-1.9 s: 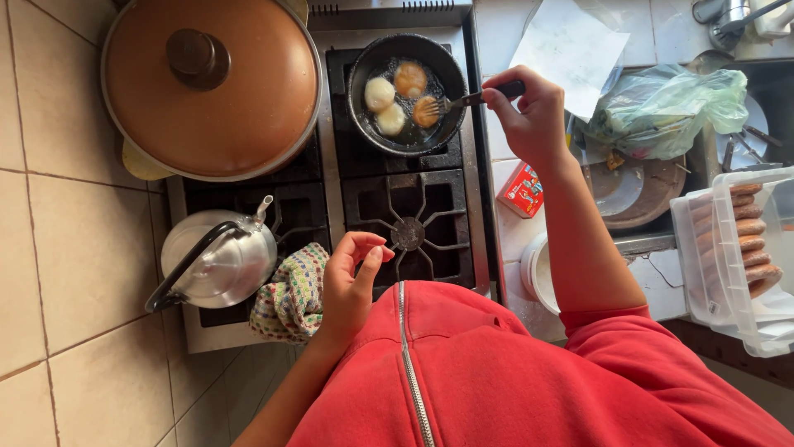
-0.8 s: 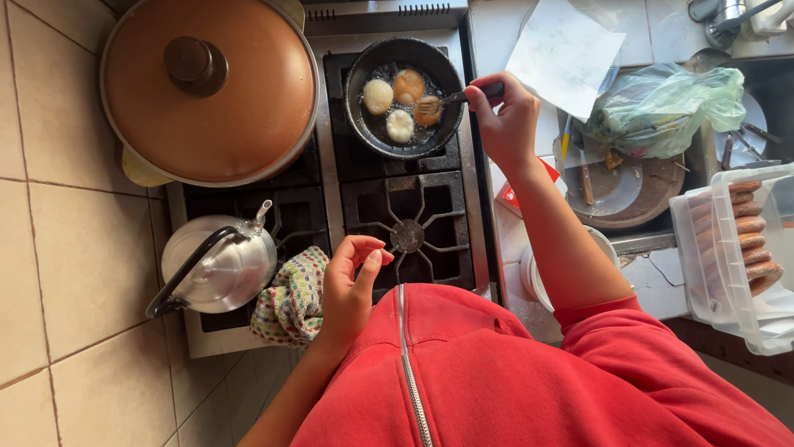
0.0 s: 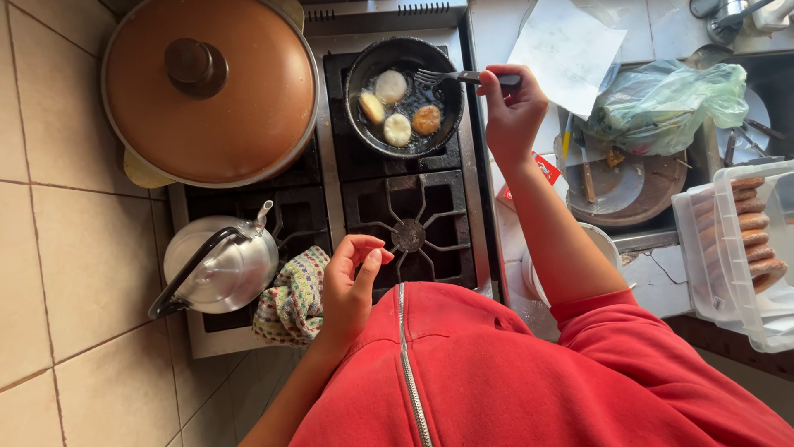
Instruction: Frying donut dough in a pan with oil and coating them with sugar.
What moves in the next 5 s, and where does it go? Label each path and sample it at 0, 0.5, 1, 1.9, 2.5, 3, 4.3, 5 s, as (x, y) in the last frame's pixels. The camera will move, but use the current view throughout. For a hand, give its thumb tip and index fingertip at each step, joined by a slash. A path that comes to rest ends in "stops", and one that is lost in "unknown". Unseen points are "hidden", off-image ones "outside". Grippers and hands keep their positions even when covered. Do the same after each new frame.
black-handled fork: (464, 77) (445, 94) (473, 85) (452, 126) (460, 117) (474, 110) (471, 97) (455, 104)
round donut dough piece: (391, 87) (397, 87) (427, 102) stops
round donut dough piece: (427, 120) (427, 120) (427, 120) (418, 132) (426, 115) (411, 117) (411, 117) (404, 117)
right hand: (485, 73)/(489, 72) (460, 84)/(463, 83) (487, 79)/(493, 78) (468, 118)/(470, 114) (469, 102)/(479, 107) (481, 95)/(489, 101) (491, 85)/(495, 90) (475, 94)/(477, 93)

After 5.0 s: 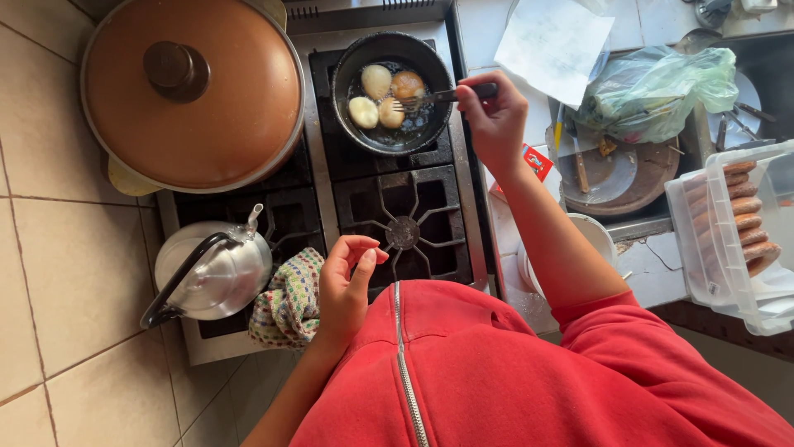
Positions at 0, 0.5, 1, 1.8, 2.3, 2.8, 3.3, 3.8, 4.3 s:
black-handled fork: (442, 97) (449, 104) (442, 106) (426, 120) (422, 114) (419, 93) (425, 75) (441, 69) (452, 63)
round donut dough piece: (376, 81) (376, 81) (376, 81) (376, 81) (376, 81) (376, 81) (387, 73) (393, 75) (370, 91)
round donut dough piece: (362, 112) (362, 112) (362, 112) (362, 112) (362, 112) (362, 112) (358, 90) (371, 112) (371, 112)
round donut dough piece: (391, 113) (391, 125) (391, 128) (381, 134) (384, 124) (398, 124) stops
right hand: (462, 86)/(464, 86) (464, 92)/(464, 93) (441, 104)/(446, 100) (436, 118)/(436, 110) (430, 115)/(431, 107) (425, 86)/(431, 85) (441, 67)/(445, 66) (452, 54)/(458, 59) (478, 46)/(476, 56)

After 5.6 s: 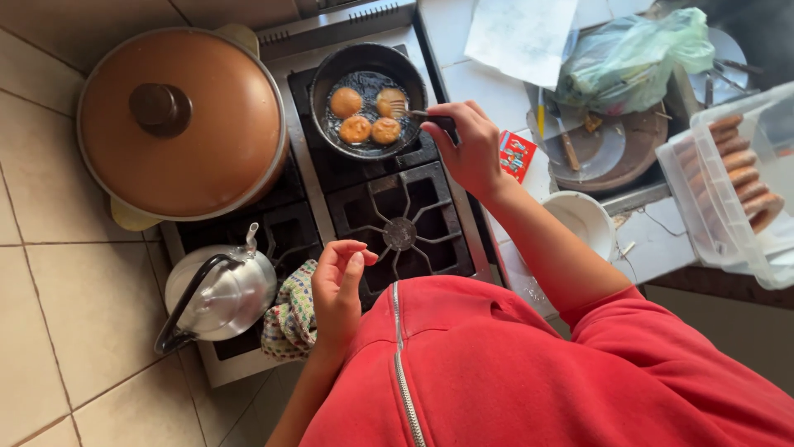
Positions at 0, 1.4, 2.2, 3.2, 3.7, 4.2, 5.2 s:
black-handled fork: (427, 118) (618, 266) hidden hidden hidden hidden hidden
left hand: (359, 256)/(364, 250) (499, 293)/(499, 277) outside outside outside outside unknown
right hand: (427, 123)/(435, 111) (620, 278)/(631, 291) outside outside outside outside outside

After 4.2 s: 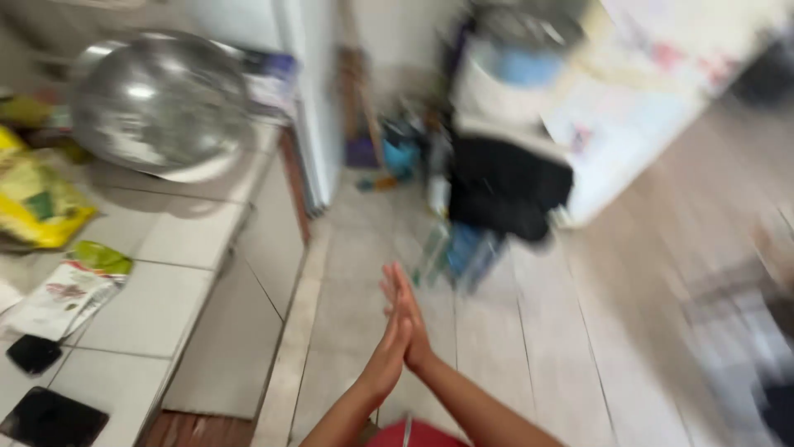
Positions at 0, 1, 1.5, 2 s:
white cabinet door with metal handle: (273, 230) (273, 230) (261, 218) (308, 210)
right hand: (404, 294)/(398, 265) (251, 243)/(241, 221) (241, 228)/(244, 222) (338, 203)/(334, 201)

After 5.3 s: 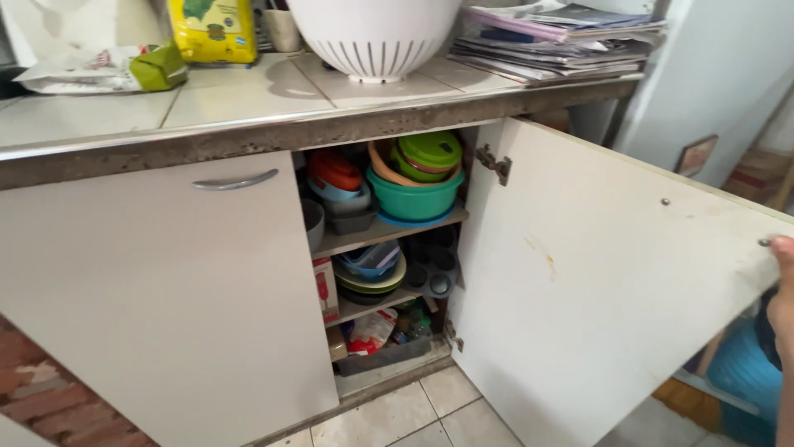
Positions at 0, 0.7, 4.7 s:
white cabinet door with metal handle: (595, 279) (579, 273) (579, 273)
right hand: (773, 247)/(766, 250) (524, 367)/(543, 340) unknown

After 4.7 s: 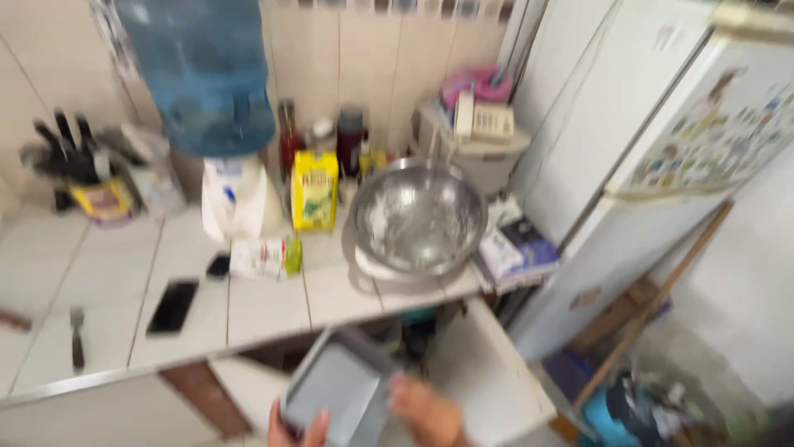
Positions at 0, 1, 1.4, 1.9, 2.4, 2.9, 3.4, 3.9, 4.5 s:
white cabinet door with metal handle: (486, 372) (434, 345) (402, 336) hidden hidden hidden hidden hidden hidden
gray square plastic container: (337, 395) outside outside outside outside hidden hidden hidden hidden
left hand: (324, 406)/(305, 384) outside outside outside outside unknown
right hand: (422, 387)/(417, 376) (417, 376)/(423, 387) (356, 370)/(372, 352) (101, 427)/(89, 443) outside unknown

